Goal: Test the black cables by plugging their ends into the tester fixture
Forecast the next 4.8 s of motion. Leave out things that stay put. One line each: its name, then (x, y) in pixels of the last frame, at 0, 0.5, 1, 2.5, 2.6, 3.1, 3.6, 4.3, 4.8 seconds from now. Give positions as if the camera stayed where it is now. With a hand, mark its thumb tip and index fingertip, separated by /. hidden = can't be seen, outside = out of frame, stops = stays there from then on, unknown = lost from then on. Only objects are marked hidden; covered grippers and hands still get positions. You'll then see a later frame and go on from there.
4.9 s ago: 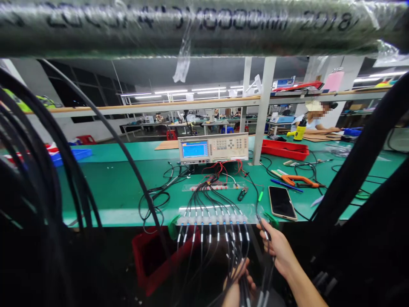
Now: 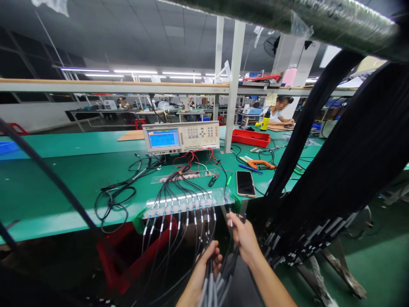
bunch of black cables with grey sleeves: (220, 277) (218, 271) (219, 271) (221, 275) (223, 278) (227, 276) (220, 267) stops
right hand: (229, 211)/(226, 217) (228, 206)/(225, 210) (228, 203)/(225, 207) (231, 215)/(228, 224) (234, 218)/(233, 227) (227, 220)/(224, 226) (229, 206)/(224, 210) stops

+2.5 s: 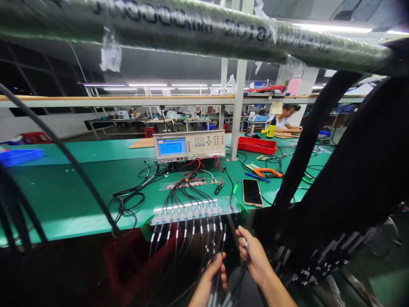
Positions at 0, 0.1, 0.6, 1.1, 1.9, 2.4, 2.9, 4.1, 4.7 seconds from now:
bunch of black cables with grey sleeves: (229, 290) (231, 293) (235, 291) (227, 281) (228, 280) (227, 281) (232, 272) (233, 285) (229, 279)
right hand: (238, 225)/(236, 234) (241, 229)/(240, 238) (234, 230)/(231, 236) (236, 215)/(231, 220) (235, 215)/(231, 218) (234, 213)/(230, 217) (232, 213)/(230, 217) (237, 220)/(233, 228) (234, 214)/(230, 217)

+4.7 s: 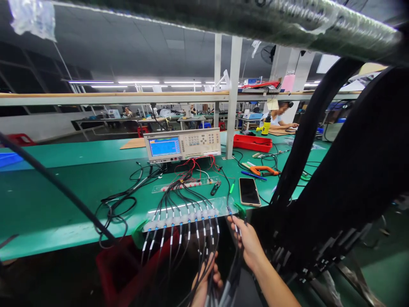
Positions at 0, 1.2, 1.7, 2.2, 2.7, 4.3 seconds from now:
bunch of black cables with grey sleeves: (228, 284) (232, 273) (233, 272) (234, 270) (242, 296) (233, 284)
right hand: (231, 216)/(228, 219) (230, 215)/(228, 219) (231, 216)/(229, 221) (228, 212)/(226, 218) (240, 239)/(239, 247) (230, 218)/(235, 230)

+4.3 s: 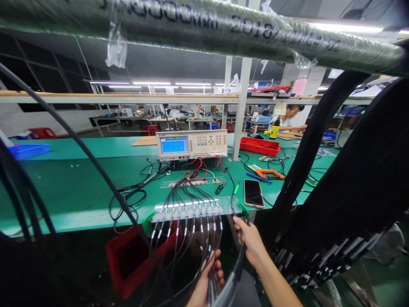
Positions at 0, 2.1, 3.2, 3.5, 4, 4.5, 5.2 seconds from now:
bunch of black cables with grey sleeves: (233, 278) (241, 284) (232, 278) (233, 276) (233, 276) (233, 277) (236, 301)
right hand: (233, 216)/(238, 228) (237, 232)/(236, 241) (235, 216)/(233, 220) (234, 215)/(233, 220) (234, 214)/(232, 219) (232, 212)/(231, 218) (239, 235)/(239, 242)

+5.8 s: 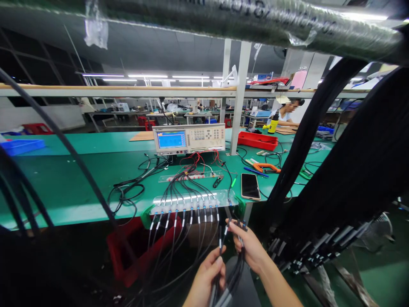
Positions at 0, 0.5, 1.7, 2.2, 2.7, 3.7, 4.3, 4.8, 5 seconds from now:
bunch of black cables with grey sleeves: (231, 281) (232, 279) (227, 264) stops
left hand: (224, 257)/(227, 248) (224, 254)/(226, 244) (217, 243)/(217, 234) (218, 242)/(217, 233) (220, 246)/(218, 235) unknown
right hand: (229, 222)/(225, 220) (228, 218)/(227, 224) (231, 207)/(228, 209) (231, 207)/(230, 207) (229, 206)/(228, 207) stops

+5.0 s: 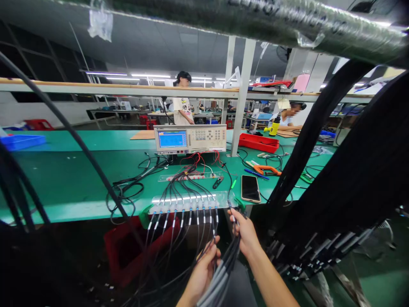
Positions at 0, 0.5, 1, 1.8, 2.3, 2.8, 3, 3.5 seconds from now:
bunch of black cables with grey sleeves: (226, 266) (227, 263) (227, 262) (235, 279) (234, 283) (229, 273) (226, 266) (226, 265)
left hand: (218, 246)/(218, 239) (218, 245)/(219, 238) (215, 244)/(218, 238) (222, 253)/(223, 251) (225, 254)/(225, 253) (216, 248)/(216, 244) (209, 248)/(207, 243) (208, 249)/(207, 245)
right hand: (231, 208)/(229, 212) (231, 206)/(228, 211) (230, 207)/(227, 211) (234, 226)/(239, 235) (226, 229)/(224, 233) (230, 217)/(227, 222) (231, 210)/(228, 215) (231, 209)/(228, 214)

